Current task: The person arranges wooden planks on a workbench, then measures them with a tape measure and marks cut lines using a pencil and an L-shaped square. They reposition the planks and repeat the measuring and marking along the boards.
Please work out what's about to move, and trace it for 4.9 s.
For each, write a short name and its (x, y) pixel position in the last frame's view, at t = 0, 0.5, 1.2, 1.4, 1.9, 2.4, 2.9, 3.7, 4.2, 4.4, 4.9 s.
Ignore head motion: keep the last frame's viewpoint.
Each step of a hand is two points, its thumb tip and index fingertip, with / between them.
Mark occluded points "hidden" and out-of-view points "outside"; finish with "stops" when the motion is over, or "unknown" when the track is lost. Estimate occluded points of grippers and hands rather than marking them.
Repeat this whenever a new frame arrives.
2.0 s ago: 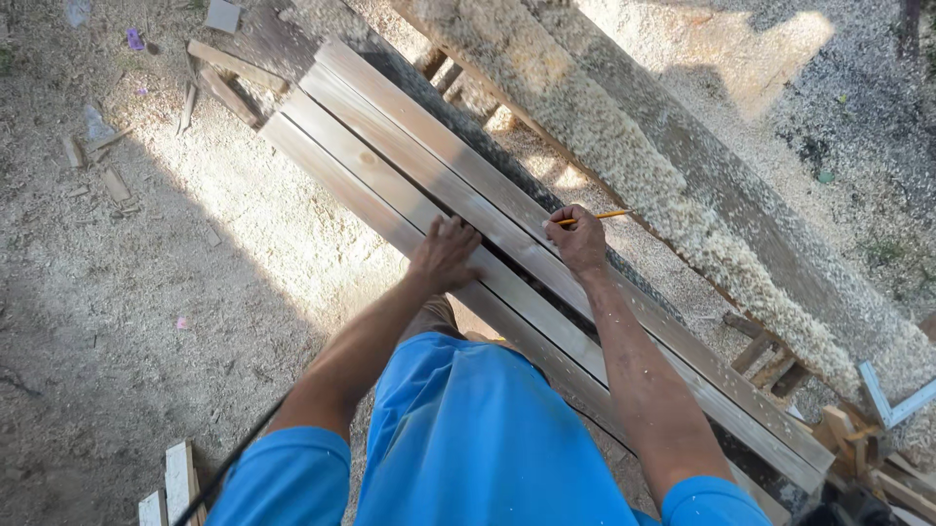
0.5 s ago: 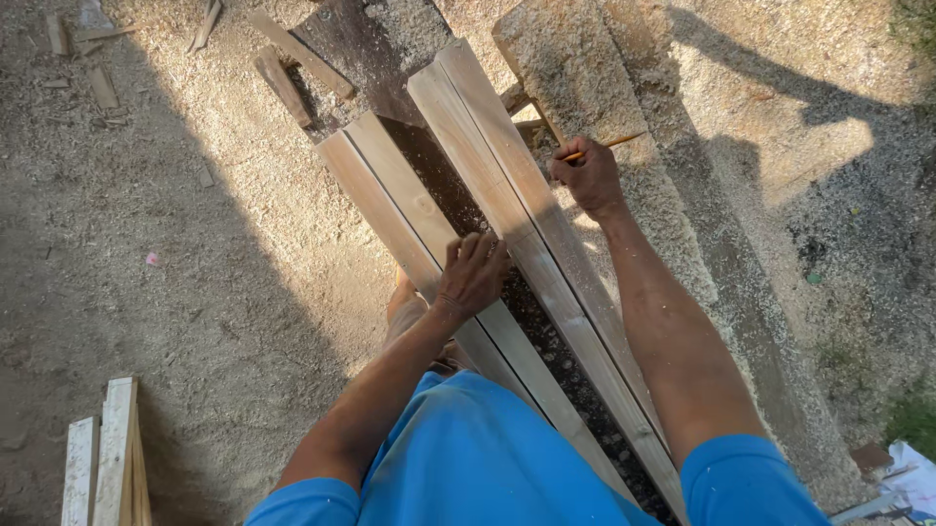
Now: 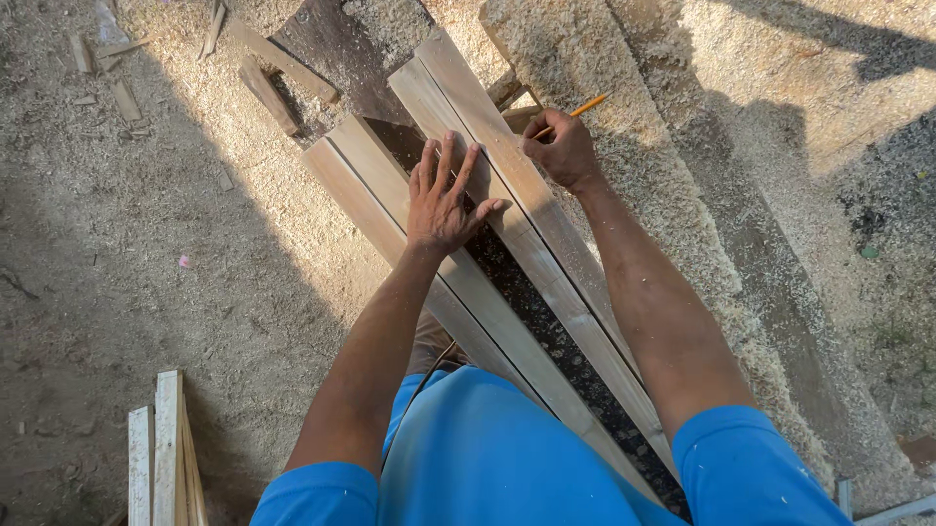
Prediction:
orange pencil: (570, 115) (605, 174) (617, 408) (538, 511) outside (292, 464) (337, 338) (410, 336) (394, 322) (367, 293) (424, 338)
left hand: (512, 200)/(481, 132) (508, 203)/(480, 131) (547, 333)/(572, 315) (528, 382)/(557, 370) (343, 458)/(374, 451) (303, 312)/(336, 292) (289, 143)/(336, 119) (337, 185)/(434, 164) (335, 184)/(430, 170) stops
right hand: (507, 136)/(517, 126) (541, 185)/(551, 180) (589, 368)/(591, 371) (536, 465)/(536, 466) outside (297, 417)/(301, 423) (375, 291)/(374, 299) (460, 312)/(455, 318) (436, 295)/(435, 301) (417, 271)/(413, 277) (458, 291)/(457, 299)

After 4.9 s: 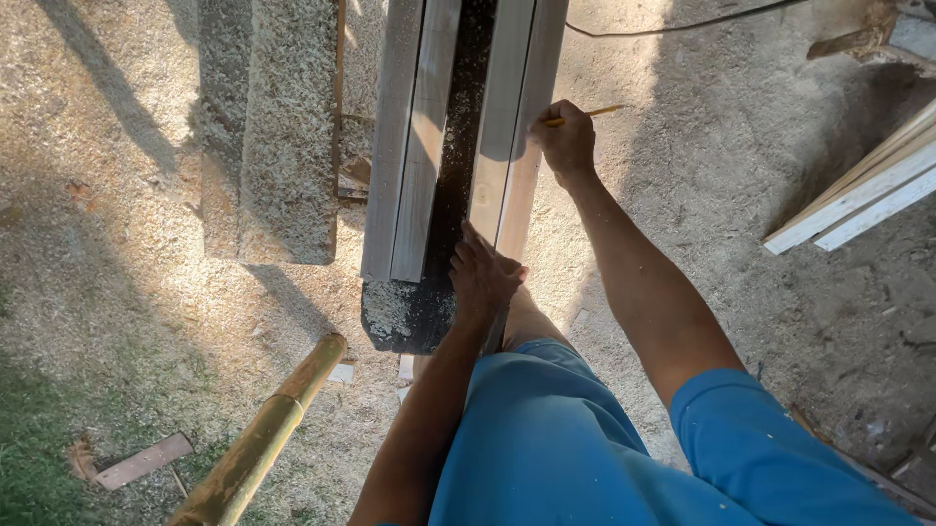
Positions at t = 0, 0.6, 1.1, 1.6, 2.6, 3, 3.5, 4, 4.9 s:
orange pencil: (582, 114) (431, 158) (435, 114) (474, 47) (482, 147) (500, 235) (540, 311) (675, 322) (726, 345)
left hand: (526, 273)/(462, 225) (516, 265)/(455, 219) (523, 248)/(454, 204) (464, 226)/(410, 213) (430, 252)/(381, 226) (428, 316)/(390, 286) (451, 368)/(417, 341) (554, 359)/(523, 332) (574, 354)/(548, 326)
right hand: (523, 123)/(529, 118) (467, 187)/(462, 184) (473, 135)/(469, 137) (434, 87)/(438, 80) (426, 140)/(431, 142) (438, 219)/(444, 215) (481, 302)/(487, 299) (609, 311)/(619, 310) (670, 336)/(677, 334)

